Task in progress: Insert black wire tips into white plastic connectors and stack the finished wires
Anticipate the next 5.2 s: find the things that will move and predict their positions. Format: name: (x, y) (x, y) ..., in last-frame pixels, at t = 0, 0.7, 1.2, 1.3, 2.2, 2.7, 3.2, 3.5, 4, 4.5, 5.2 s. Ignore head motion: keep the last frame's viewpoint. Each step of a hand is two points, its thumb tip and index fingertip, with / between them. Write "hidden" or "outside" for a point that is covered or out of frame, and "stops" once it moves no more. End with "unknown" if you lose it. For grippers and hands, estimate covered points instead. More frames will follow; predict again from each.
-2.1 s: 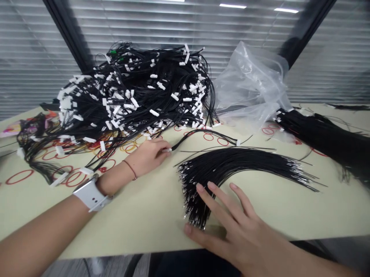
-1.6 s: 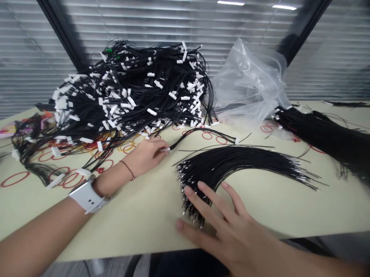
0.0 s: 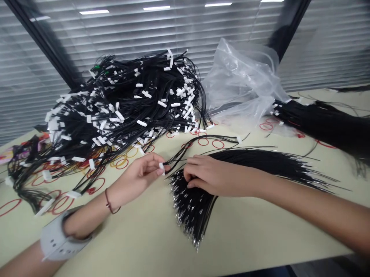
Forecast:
black wire harness with white connectors: (194, 138) (200, 141) (198, 143) (199, 143) stops
left hand: (165, 168)/(165, 165) (168, 171)/(168, 167) (170, 172)/(170, 168) (171, 173)/(172, 169) (174, 175)/(175, 170) (173, 175)/(175, 169) (174, 177)/(176, 170) (174, 178)/(177, 171) (174, 180)/(177, 173) (176, 182)/(178, 175) (178, 181)/(179, 175)
right hand: (190, 184)/(191, 185) (185, 167)/(188, 171) (185, 169)/(187, 173) (185, 169)/(187, 173) (188, 170)/(187, 173) (187, 174)/(187, 177) (187, 175)/(187, 179) stops

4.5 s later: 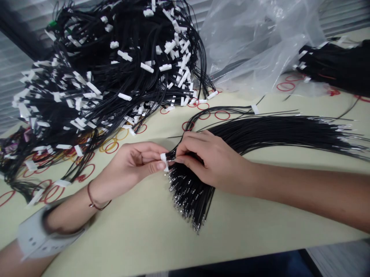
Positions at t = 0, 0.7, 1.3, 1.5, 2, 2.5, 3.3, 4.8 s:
right hand: (178, 158)/(182, 161) (176, 156)/(179, 161) (182, 154)/(181, 159) (180, 157)/(181, 161) (179, 160)/(180, 165) (179, 159)/(174, 157) (177, 161)/(180, 155) (184, 155)/(186, 158)

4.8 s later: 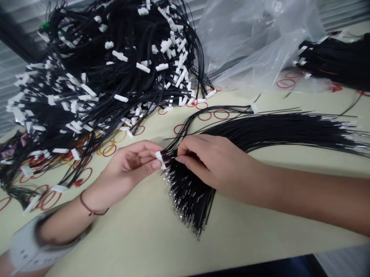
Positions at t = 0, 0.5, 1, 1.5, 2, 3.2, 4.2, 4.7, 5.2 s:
left hand: (165, 162)/(167, 153) (166, 163)/(168, 154) (165, 160)/(166, 151) (168, 164)/(172, 155) (168, 167)/(170, 158) (169, 172)/(172, 164) (165, 162)/(166, 153) stops
right hand: (182, 158)/(185, 161) (182, 160)/(186, 164) (182, 151)/(179, 158) (178, 155)/(176, 159) (178, 156)/(176, 162) (178, 160)/(175, 166) (201, 175)/(198, 182) (185, 160)/(188, 166) (181, 157)/(187, 161)

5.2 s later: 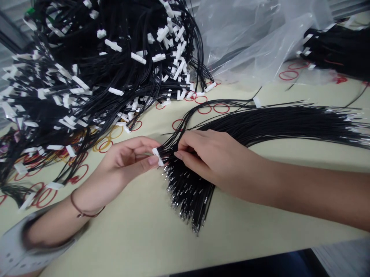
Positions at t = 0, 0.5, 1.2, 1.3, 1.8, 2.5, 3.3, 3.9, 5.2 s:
black wire harness with white connectors: (193, 109) (192, 110) (193, 110) (192, 111) (193, 107) (192, 108) (187, 107) (180, 122) (181, 128)
left hand: (162, 158)/(163, 148) (164, 161)/(166, 152) (166, 163)/(168, 154) (164, 160)/(167, 147) (147, 161)/(163, 144) (155, 166)/(166, 148) (152, 155)/(158, 146) (153, 146)/(158, 145) (161, 157)/(164, 167)
right hand: (179, 152)/(186, 156) (179, 158)/(183, 162) (179, 159)/(180, 164) (178, 156)/(179, 161) (191, 162)/(186, 170) (185, 169)/(181, 173) (178, 167)/(176, 170) (178, 141)/(176, 148) (176, 155)/(177, 162)

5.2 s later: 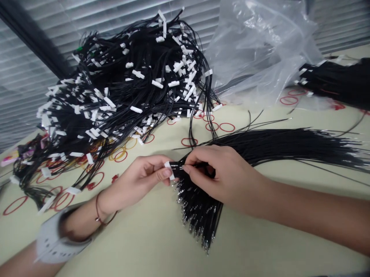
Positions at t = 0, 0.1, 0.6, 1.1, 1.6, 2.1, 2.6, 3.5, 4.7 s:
black wire harness with white connectors: (194, 145) (194, 145) (194, 145) (195, 145) (195, 145) (195, 145) (194, 140) (205, 138) (209, 137)
left hand: (175, 169)/(177, 179) (175, 170)/(177, 180) (174, 171)/(179, 179) (176, 176)/(177, 185) (177, 177)/(176, 189) (181, 184)/(179, 191) (174, 172)/(178, 178) (178, 177)/(181, 181) (179, 182)/(181, 183)
right hand: (189, 169)/(189, 175) (189, 170)/(190, 176) (189, 170)/(190, 177) (190, 171)/(191, 178) (189, 173)/(190, 180) (190, 176)/(193, 182) (195, 158)/(195, 164) (192, 173)/(191, 181) (196, 176)/(196, 184)

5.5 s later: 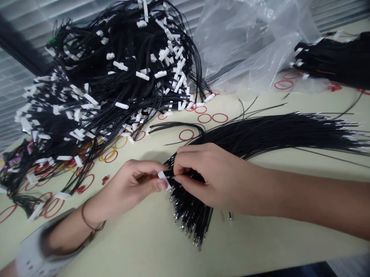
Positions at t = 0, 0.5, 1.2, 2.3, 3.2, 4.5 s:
black wire harness with white connectors: (200, 131) (201, 131) (204, 130) (205, 131) (206, 130) (208, 130)
left hand: (169, 182)/(170, 185) (170, 191)/(170, 195) (164, 175)/(167, 181) (164, 175)/(168, 179) (166, 179)/(167, 187) (165, 176)/(167, 184)
right hand: (183, 175)/(188, 185) (183, 189)/(183, 195) (180, 170)/(177, 170) (183, 164)/(176, 159) (187, 170)/(177, 168) (181, 166)/(175, 168)

